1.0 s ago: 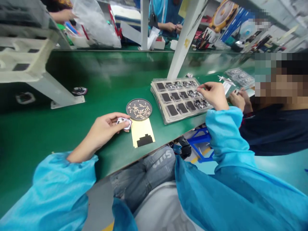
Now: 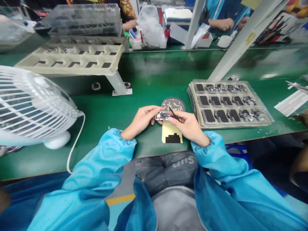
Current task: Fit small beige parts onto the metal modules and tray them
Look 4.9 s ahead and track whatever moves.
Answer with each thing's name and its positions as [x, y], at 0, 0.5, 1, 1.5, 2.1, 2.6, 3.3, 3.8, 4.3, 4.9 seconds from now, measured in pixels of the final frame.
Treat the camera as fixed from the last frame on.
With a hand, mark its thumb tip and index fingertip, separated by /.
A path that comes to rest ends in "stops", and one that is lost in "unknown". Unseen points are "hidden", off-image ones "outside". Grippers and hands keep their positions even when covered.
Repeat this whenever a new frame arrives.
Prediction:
black tweezers: [175, 115] [177, 111] [177, 111] [177, 110] [177, 112] [178, 112] [176, 113] [181, 111] [173, 119] [174, 119]
left hand: [162, 108]/[165, 111] [167, 117]/[169, 107] [170, 120]/[169, 108] [169, 119]/[167, 108] [170, 118]/[170, 111] [172, 120]/[169, 119] [167, 120]/[167, 116] [166, 119]/[167, 115] stops
right hand: [166, 120]/[165, 118] [168, 114]/[171, 120] [168, 114]/[172, 121] [168, 115]/[173, 121] [168, 117]/[169, 115] [167, 119]/[171, 118] [171, 116]/[171, 116] [175, 113]/[176, 114] [169, 120]/[167, 118] [168, 121]/[166, 119]

